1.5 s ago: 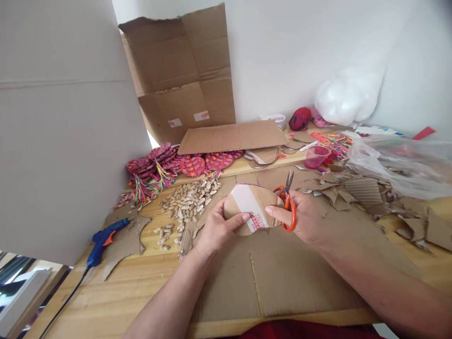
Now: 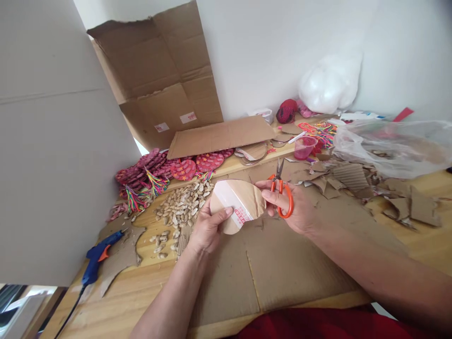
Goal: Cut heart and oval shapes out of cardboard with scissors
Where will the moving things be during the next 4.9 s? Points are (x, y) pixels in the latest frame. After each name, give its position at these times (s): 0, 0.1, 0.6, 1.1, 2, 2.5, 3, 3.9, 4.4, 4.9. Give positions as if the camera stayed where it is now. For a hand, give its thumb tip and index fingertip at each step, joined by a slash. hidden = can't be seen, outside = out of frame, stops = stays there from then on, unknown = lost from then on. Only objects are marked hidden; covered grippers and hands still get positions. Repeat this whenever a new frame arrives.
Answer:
orange-handled scissors: (280, 189) (277, 190) (271, 193) (272, 189) (280, 194) (298, 190) (291, 208) (283, 207) (268, 198) (265, 186)
cardboard heart with white printed tape: (237, 204) (236, 205) (241, 204) (243, 200) (246, 194) (253, 217) (254, 227) (240, 215) (240, 212) (251, 217)
left hand: (233, 210)/(224, 193) (233, 210)/(225, 193) (218, 197)/(232, 197) (233, 215)/(233, 199) (246, 211)/(253, 185) (254, 221)/(257, 203) (249, 231)/(247, 208) (235, 214)/(233, 201) (235, 211)/(234, 197) (246, 217)/(244, 199)
right hand: (260, 193)/(255, 187) (258, 196)/(255, 189) (252, 201)/(266, 201) (255, 197)/(268, 197) (257, 200)/(267, 200) (274, 193)/(276, 186) (265, 221)/(271, 211) (271, 217)/(276, 207) (258, 204)/(263, 203) (252, 190)/(260, 192)

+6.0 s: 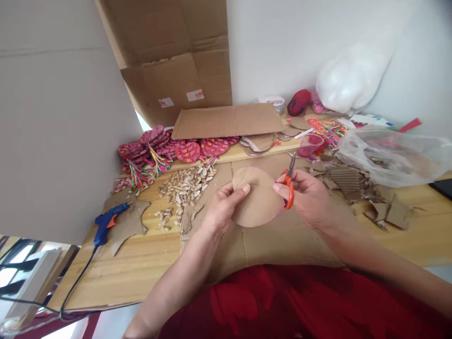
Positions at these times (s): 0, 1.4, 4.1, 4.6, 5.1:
orange-handled scissors: (289, 181) (286, 207) stops
plain cardboard heart: (256, 197) (249, 202) (253, 206) stops
left hand: (247, 184)/(249, 184) (244, 189)/(244, 189) (249, 192)/(248, 197) stops
right hand: (273, 183)/(281, 182) (270, 203)/(283, 214) (266, 204)/(282, 216) (269, 203)/(279, 215) (270, 203)/(288, 216)

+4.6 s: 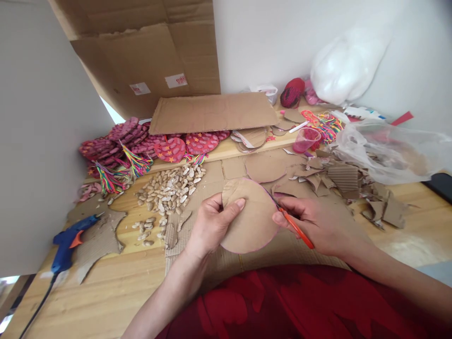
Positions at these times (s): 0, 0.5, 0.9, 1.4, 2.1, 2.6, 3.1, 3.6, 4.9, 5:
orange-handled scissors: (287, 218) (289, 218) (288, 218) (291, 219) (294, 222) stops
plain cardboard heart: (249, 216) (251, 217) (251, 217) (253, 220) (255, 222) (256, 219) (257, 219) (257, 221) (259, 225) (259, 225)
left hand: (244, 201)/(242, 205) (247, 202)/(244, 205) (247, 203)/(245, 206) (249, 207)/(246, 209) (253, 208)/(249, 211) (253, 207)/(237, 195) (252, 210)/(243, 195) (251, 210)/(243, 196) (255, 213)/(247, 197) (255, 213)/(247, 197)
right hand: (269, 214)/(279, 226) (270, 214)/(290, 227) (272, 213)/(290, 226) (271, 216)/(290, 225) (274, 219)/(297, 228) (277, 217)/(305, 225) (277, 218)/(304, 224) (278, 218)/(306, 225) (279, 219)/(307, 225) (280, 221)/(309, 226)

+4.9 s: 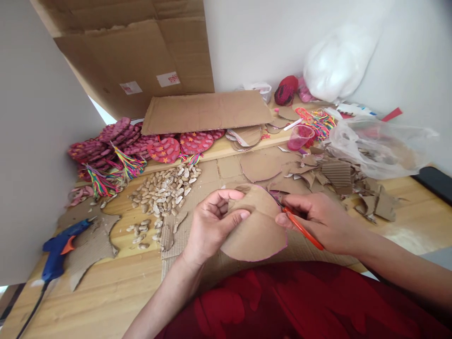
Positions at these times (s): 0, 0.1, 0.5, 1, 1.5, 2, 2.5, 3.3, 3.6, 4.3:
plain cardboard heart: (254, 224) (254, 224) (255, 228) (254, 230) (257, 232) (257, 233) (257, 231) (255, 232) (257, 233) (259, 238)
left hand: (250, 212)/(241, 196) (250, 212)/(241, 196) (253, 216)/(245, 200) (255, 219)/(247, 203) (256, 221)/(249, 205) (256, 222)/(250, 205) (255, 221)/(249, 203) (255, 222)/(249, 203) (256, 225)/(250, 205) (258, 228)/(255, 206)
right hand: (274, 217)/(302, 222) (275, 219)/(304, 223) (276, 222)/(304, 223) (279, 226)/(309, 226) (280, 226)/(309, 224) (281, 232)/(305, 227) (283, 228)/(309, 227) (280, 228)/(311, 226) (281, 230)/(311, 227) (282, 230)/(310, 226)

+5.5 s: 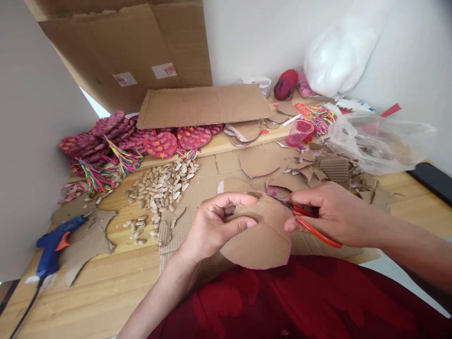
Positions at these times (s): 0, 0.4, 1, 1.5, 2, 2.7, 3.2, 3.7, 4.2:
orange-handled scissors: (301, 214) (301, 216) (304, 217) (305, 219) (304, 219) (304, 218) (305, 215) (308, 214) (307, 200)
plain cardboard heart: (258, 233) (259, 236) (259, 237) (261, 241) (261, 244) (261, 246) (262, 247) (263, 247) (259, 231)
left hand: (258, 225)/(254, 202) (261, 228)/(260, 202) (261, 232)/(263, 206) (262, 235)/(264, 209) (263, 238)/(266, 211) (264, 240)/(268, 214) (265, 242)/(270, 216) (267, 242)/(271, 217) (261, 226)/(256, 190)
right hand: (284, 228)/(313, 221) (284, 230)/(312, 223) (287, 235)/(319, 224) (289, 237)/(323, 225) (287, 236)/(318, 224) (288, 236)/(323, 223) (291, 234)/(324, 223) (295, 231)/(327, 219) (289, 212)/(304, 212)

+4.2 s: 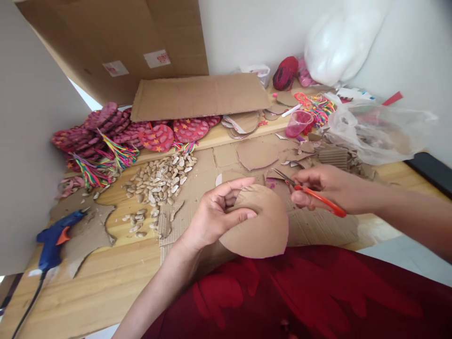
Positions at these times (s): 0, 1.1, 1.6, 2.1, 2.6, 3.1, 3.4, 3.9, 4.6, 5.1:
orange-handled scissors: (305, 190) (300, 184) (282, 183) (276, 178) (268, 175) (272, 171) (272, 171) (275, 173) (304, 157) (275, 172)
cardboard heart with white printed tape: (226, 177) (226, 177) (226, 177) (226, 177) (226, 177) (226, 177) (226, 177) (226, 177) (226, 177) (242, 209)
plain cardboard heart: (256, 221) (241, 178) (240, 180) (238, 176) (233, 171) (242, 181) (247, 193) (247, 192) (274, 144) (246, 180)
left hand: (259, 217)/(254, 182) (233, 183)/(224, 177) (233, 185)/(224, 175) (227, 178)/(223, 168) (218, 172)/(216, 165) (234, 183)/(217, 160) (238, 188)/(231, 170) (235, 183)/(225, 167) (238, 208)/(224, 169) (229, 192)/(213, 166)
right hand: (286, 203)/(301, 203) (284, 181)/(285, 192) (265, 188)/(268, 186) (259, 186)/(264, 183) (254, 178)/(257, 177) (258, 173)/(262, 173) (257, 172)/(262, 173) (259, 171)/(265, 176) (292, 145)/(299, 149) (262, 174)/(267, 174)

